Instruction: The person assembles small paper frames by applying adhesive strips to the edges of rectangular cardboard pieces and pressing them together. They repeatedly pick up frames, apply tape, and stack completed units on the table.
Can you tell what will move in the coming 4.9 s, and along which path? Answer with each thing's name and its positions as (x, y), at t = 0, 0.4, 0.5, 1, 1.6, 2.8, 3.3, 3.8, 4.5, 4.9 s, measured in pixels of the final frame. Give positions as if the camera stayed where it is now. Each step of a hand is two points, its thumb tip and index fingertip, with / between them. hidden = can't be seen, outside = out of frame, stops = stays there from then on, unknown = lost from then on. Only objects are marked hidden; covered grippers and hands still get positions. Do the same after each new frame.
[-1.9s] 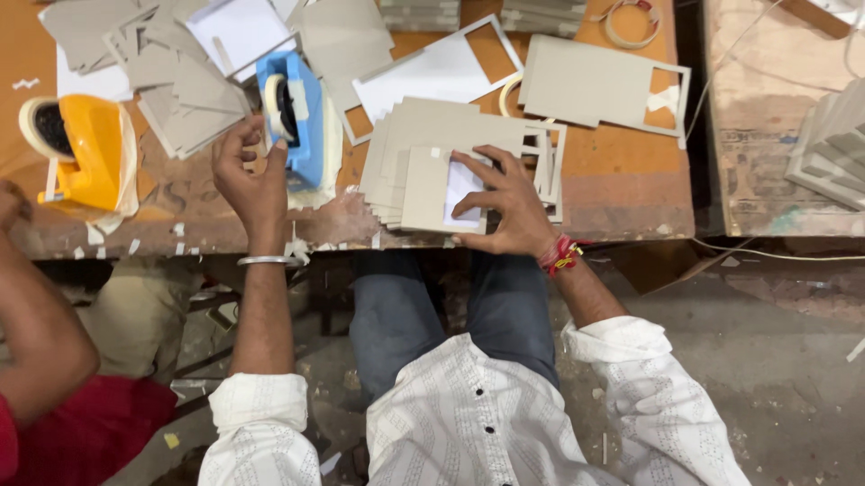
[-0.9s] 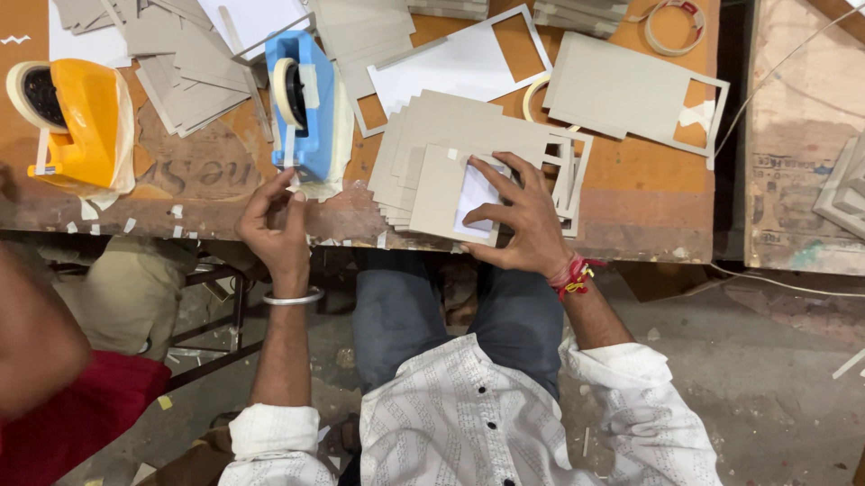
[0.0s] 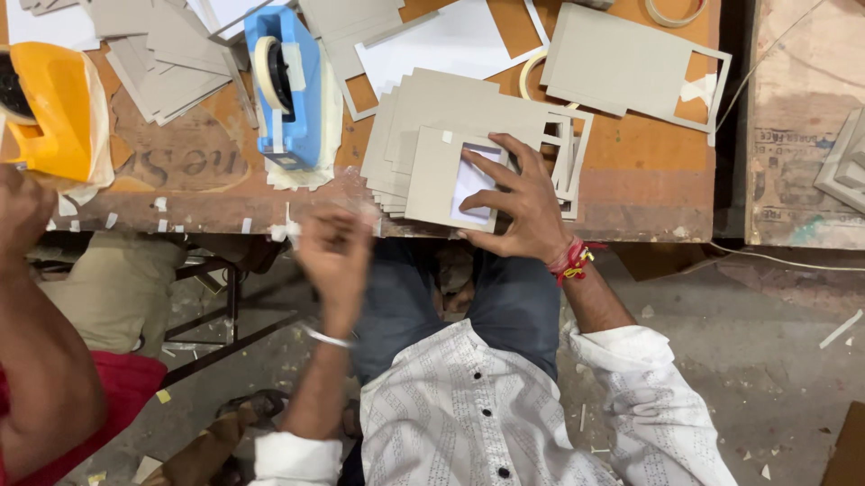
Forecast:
folded grey cardboard box with window: (454, 180) (456, 178) (455, 180) (457, 220) (467, 194) hidden hidden hidden hidden hidden
small piece of masking tape: (368, 213) (434, 217) (437, 219) (460, 264) (421, 216) hidden hidden hidden hidden hidden
left hand: (368, 215)/(349, 216) (435, 219)/(416, 235) (435, 219)/(415, 232) (449, 268)/(402, 256) (432, 214)/(401, 189) (358, 166)/(353, 165) (359, 168)/(357, 167) (352, 159)/(350, 159) (350, 159)/(349, 156) (364, 155)/(358, 171)
right hand: (466, 231)/(468, 211) (467, 232)/(470, 212) (469, 232)/(472, 211) (486, 290)/(480, 261) (461, 280)/(481, 245) unknown

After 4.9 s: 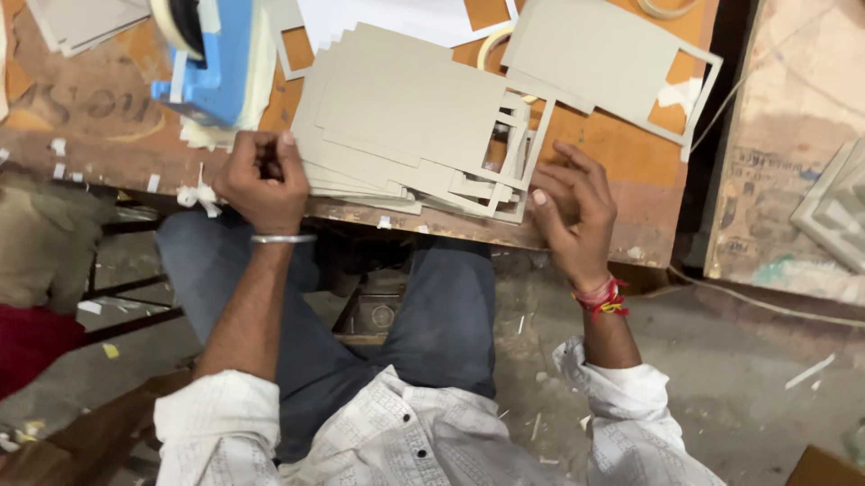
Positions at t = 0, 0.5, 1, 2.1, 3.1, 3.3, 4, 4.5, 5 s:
grey and white cardboard blank with window: (427, 107) (427, 107) (427, 107) (427, 107) (445, 127) (428, 128) (426, 143) (476, 111) (445, 81)
left hand: (285, 129)/(279, 145) (305, 128)/(286, 152) (298, 127)/(285, 154) (230, 114)/(250, 148) (301, 141)/(286, 133) (362, 169)/(341, 142) (395, 228)/(348, 168) (422, 244)/(427, 220) (405, 183)/(409, 182)
right hand: (539, 192)/(546, 169) (536, 197)/(543, 175) (550, 192)/(563, 171) (554, 191)/(582, 139) (532, 182)/(530, 172) (525, 183)/(527, 175) (445, 207)/(495, 147) (478, 172)/(523, 110) (394, 198)/(419, 120)

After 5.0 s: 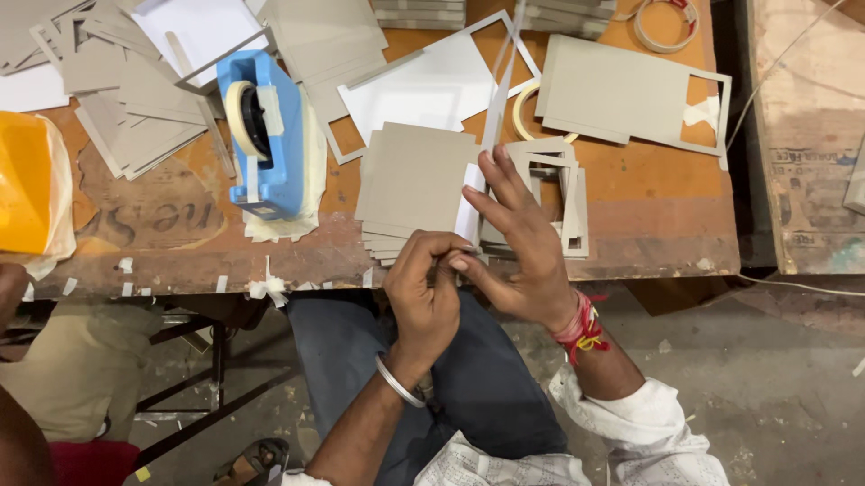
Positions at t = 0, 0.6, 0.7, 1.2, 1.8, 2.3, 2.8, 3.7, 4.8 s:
grey and white cardboard blank with window: (485, 146) (486, 140) (483, 137) (483, 140) (483, 144) (485, 141) (490, 145) (494, 140) (527, 168)
small piece of masking tape: hidden hidden hidden (235, 159) (198, 144) (263, 155) (357, 171) (412, 166) (387, 291)
small piece of masking tape: hidden hidden hidden hidden (250, 167) (315, 244) (483, 261) hidden hidden
left hand: (454, 243)/(459, 242) (403, 247)/(395, 234) (318, 239)/(303, 229) (237, 177)/(238, 183) (247, 176)/(178, 145) (315, 251)/(247, 227) (472, 262)/(349, 179) (473, 248)/(408, 154) (425, 329)/(382, 283)
right hand: (452, 260)/(470, 187) (451, 249)/(459, 201) (452, 247)/(460, 203) (455, 244)/(463, 204) (452, 242)/(460, 201) (455, 249)/(463, 205) (460, 251)/(463, 201) (467, 253)/(468, 203) (495, 263)/(517, 245)

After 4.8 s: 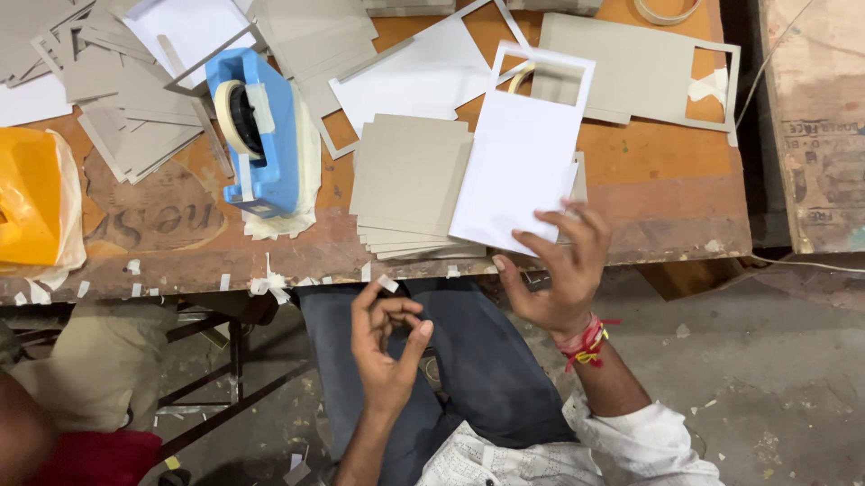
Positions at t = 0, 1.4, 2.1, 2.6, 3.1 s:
grey and white cardboard blank with window: (522, 155) (481, 160) (485, 163) (483, 159) (480, 153)
small piece of masking tape: (389, 283) (358, 230) (424, 271) (448, 273) (443, 265)
left hand: (427, 320)/(384, 276) (444, 273)/(343, 221) (453, 298)/(410, 254) (441, 285)/(446, 288) (442, 277)/(448, 284)
right hand: (494, 252)/(514, 233) (448, 274)/(455, 264) (452, 274)/(463, 250) (453, 275)/(454, 253) (447, 268)/(452, 249)

